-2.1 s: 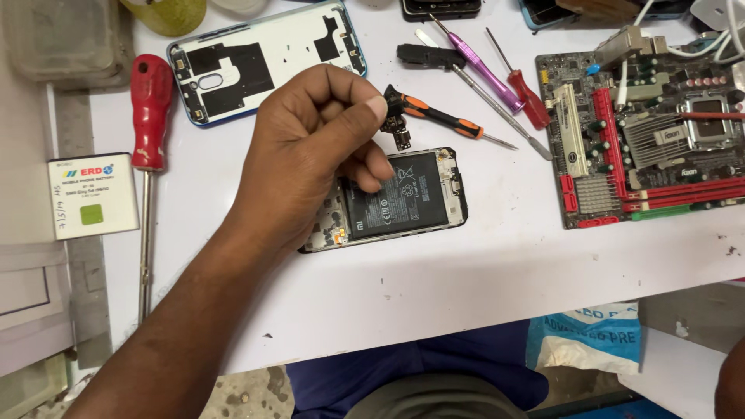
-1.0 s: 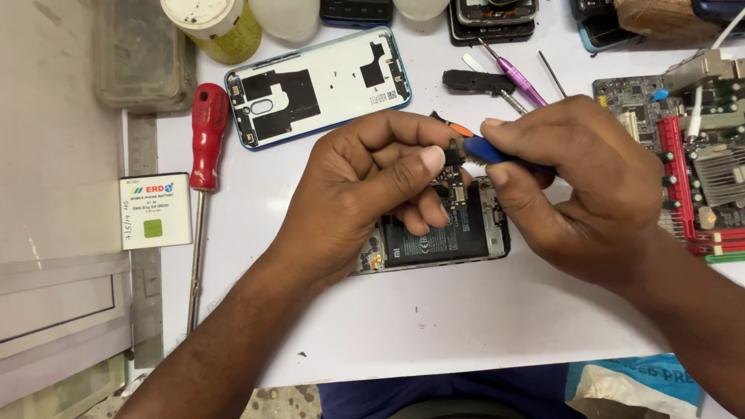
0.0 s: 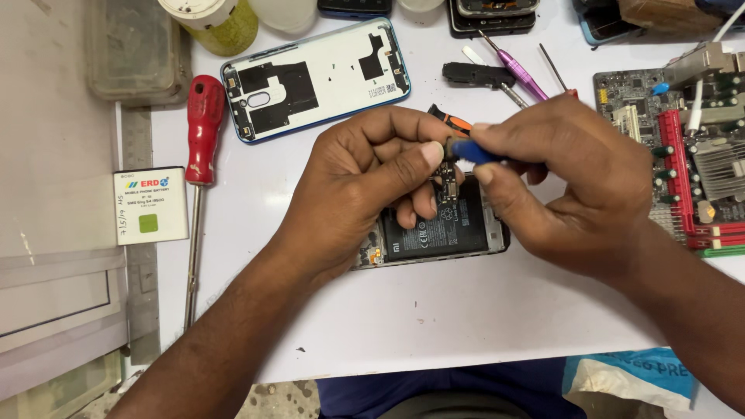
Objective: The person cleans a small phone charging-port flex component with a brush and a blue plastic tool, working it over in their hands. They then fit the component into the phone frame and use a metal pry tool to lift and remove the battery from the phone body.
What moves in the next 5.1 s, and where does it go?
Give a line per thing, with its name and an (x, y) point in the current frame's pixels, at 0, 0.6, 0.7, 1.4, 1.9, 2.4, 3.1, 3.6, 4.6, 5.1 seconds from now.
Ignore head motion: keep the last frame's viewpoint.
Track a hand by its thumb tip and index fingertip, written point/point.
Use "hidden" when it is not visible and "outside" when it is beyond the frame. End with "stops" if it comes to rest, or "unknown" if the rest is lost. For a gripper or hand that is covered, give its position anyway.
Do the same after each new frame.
small charging-port circuit board: (448, 173) (446, 152) (439, 145) (450, 144) (452, 149) (454, 153) (461, 159) (462, 161) (464, 162) (459, 166)
blue cleaning brush: (496, 155) (492, 160) (487, 170) (493, 145) (494, 151) (502, 143) (510, 142) (512, 140) (514, 143) (499, 156)
left hand: (430, 149)/(446, 138) (422, 134)/(441, 124) (420, 132)/(438, 120) (423, 128)/(435, 114) (424, 136)/(438, 121) (432, 143)/(451, 121) (446, 160)/(457, 119) (448, 164)/(460, 125) (445, 169)/(459, 124) (442, 160)/(451, 111)
right hand: (480, 161)/(484, 133) (475, 170)/(476, 141) (473, 175)/(474, 146) (485, 152)/(474, 123) (486, 157)/(478, 124) (489, 148)/(492, 119) (496, 147)/(509, 130) (496, 144)/(512, 123) (500, 146)/(516, 127) (482, 160)/(491, 137)

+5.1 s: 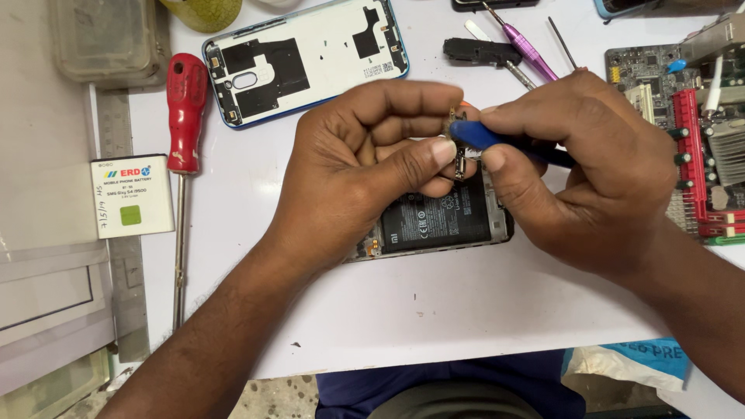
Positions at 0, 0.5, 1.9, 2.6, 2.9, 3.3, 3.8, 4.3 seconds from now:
small charging-port circuit board: (460, 151) (441, 123) (443, 127) (443, 127) (450, 140) (445, 128) (451, 144) (460, 160)
blue cleaning brush: (503, 141) (499, 138) (498, 151) (498, 160) (504, 141) (495, 166) (501, 143) (496, 144)
left hand: (443, 145)/(452, 93) (426, 129)/(435, 72) (426, 131)/(438, 75) (423, 128)/(435, 71) (433, 139)/(445, 84) (426, 131)/(438, 76) (432, 145)/(446, 93) (444, 160)/(457, 110)
right hand: (484, 145)/(495, 121) (488, 140)/(493, 114) (479, 158)/(487, 130) (487, 166)/(498, 140) (487, 149)/(503, 122) (485, 170)/(493, 143) (483, 149)/(497, 119) (479, 152)/(493, 120)

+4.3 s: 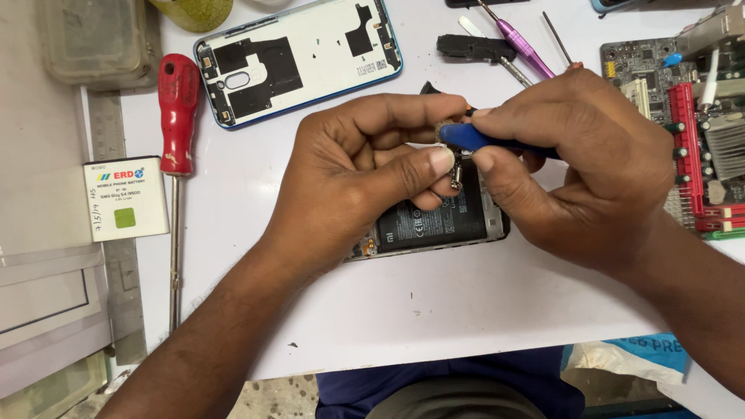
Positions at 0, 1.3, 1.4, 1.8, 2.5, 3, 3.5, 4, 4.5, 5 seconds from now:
small charging-port circuit board: (456, 157) (457, 161) (457, 161) (450, 157) (445, 151) (429, 135) (417, 124) (428, 132) (422, 125) (431, 132)
blue cleaning brush: (492, 141) (487, 133) (486, 130) (520, 100) (491, 120) (489, 117) (511, 117) (484, 146) (477, 167) (487, 146)
left hand: (440, 158)/(453, 107) (445, 166)/(460, 123) (444, 164)/(460, 124) (435, 156)/(452, 115) (431, 152)/(447, 111) (413, 134)/(432, 89) (399, 126)/(415, 80) (411, 138)/(427, 90) (404, 128)/(417, 82) (413, 139)/(429, 92)
right hand: (475, 149)/(488, 117) (490, 131)/(492, 112) (489, 126)/(490, 110) (521, 112)/(520, 91) (492, 126)/(501, 107) (487, 117)/(495, 106) (496, 123)/(515, 98) (463, 156)/(478, 124) (466, 176)/(472, 147) (471, 154)/(488, 127)

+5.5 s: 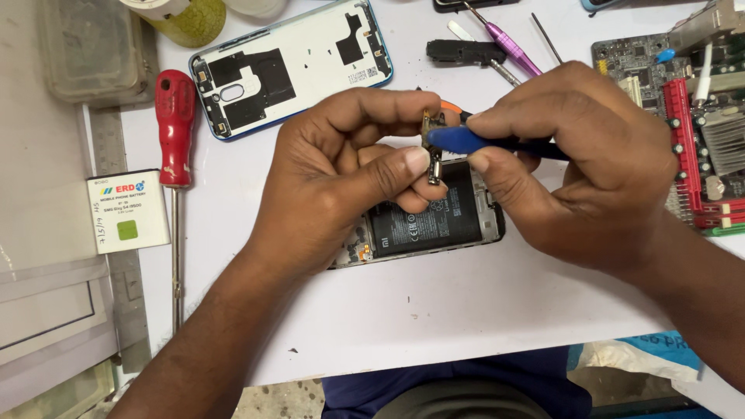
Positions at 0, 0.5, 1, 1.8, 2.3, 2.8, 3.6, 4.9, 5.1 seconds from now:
blue cleaning brush: (487, 142) (483, 142) (483, 139) (483, 138) (477, 162) (481, 145) (491, 127) (488, 136) (482, 146)
left hand: (417, 155)/(429, 106) (428, 159)/(440, 118) (426, 161)/(440, 121) (429, 164)/(444, 121) (424, 157)/(440, 112) stops
right hand: (469, 148)/(487, 121) (465, 149)/(479, 122) (468, 143)/(482, 118) (472, 144)/(488, 117) (464, 170)/(472, 139) (468, 152)/(483, 126) (478, 134)/(500, 108) (472, 142)/(492, 115) (465, 154)/(479, 125)

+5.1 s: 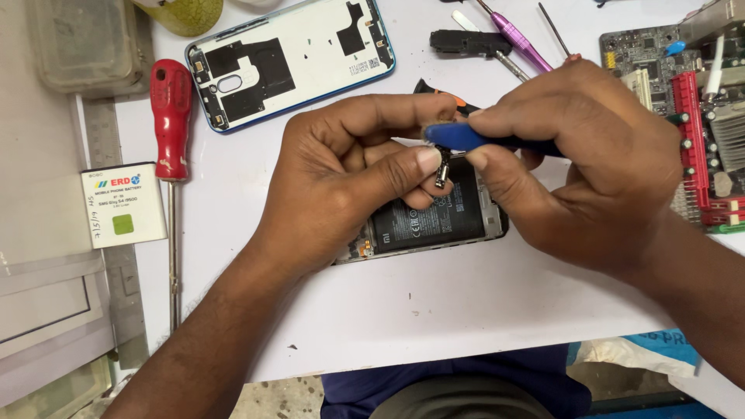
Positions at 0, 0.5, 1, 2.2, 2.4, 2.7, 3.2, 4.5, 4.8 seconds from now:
small charging-port circuit board: (443, 155) (440, 152) (444, 150) (427, 130) (430, 140) (431, 140) (427, 130) (444, 151) (446, 152)
blue cleaning brush: (485, 140) (484, 143) (496, 118) (478, 152) (485, 137) (489, 131) (476, 159) (487, 128) (493, 120)
left hand: (429, 155)/(443, 108) (427, 151)/(442, 101) (430, 156)/(447, 111) (412, 136)/(425, 78) (414, 140)/(428, 83) (416, 143)/(430, 86) (411, 134)/(425, 79) (432, 156)/(448, 103) (432, 159)/(448, 100)
right hand: (468, 148)/(483, 119) (469, 149)/(485, 121) (487, 126)/(505, 101) (463, 159)/(476, 130) (471, 143)/(488, 115) (475, 135)/(493, 109) (465, 169)/(475, 141) (473, 133)/(491, 107) (479, 127)/(500, 100)

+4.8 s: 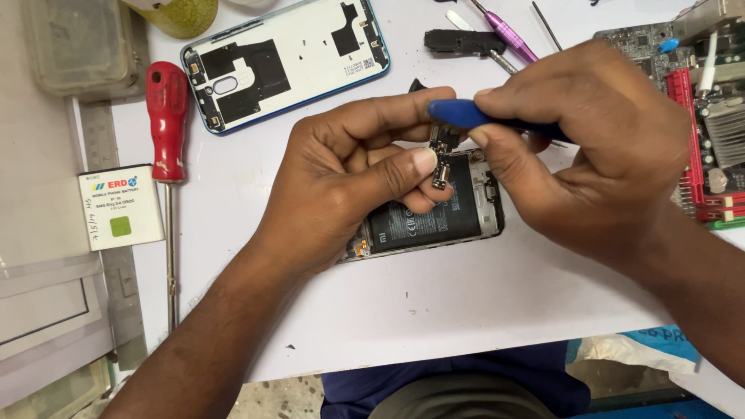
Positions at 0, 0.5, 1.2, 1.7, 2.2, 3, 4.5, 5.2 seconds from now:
small charging-port circuit board: (442, 151) (440, 146) (434, 144) (432, 147) (431, 147) (430, 144) (436, 132) (464, 133)
blue cleaning brush: (489, 119) (494, 120) (496, 116) (475, 144) (480, 132) (477, 129) (507, 111) (555, 124)
left hand: (428, 159)/(444, 99) (426, 153)/(439, 92) (418, 150)/(434, 94) (420, 148)/(436, 92) (420, 151)/(438, 96) (419, 149)/(434, 94) (415, 136)/(427, 107) (437, 153)/(440, 144)
right hand: (474, 126)/(495, 98) (483, 129)/(501, 101) (481, 119)/(499, 95) (465, 154)/(470, 122) (470, 135)/(482, 110) (471, 135)/(481, 111) (498, 119)/(504, 92) (490, 124)/(505, 116)

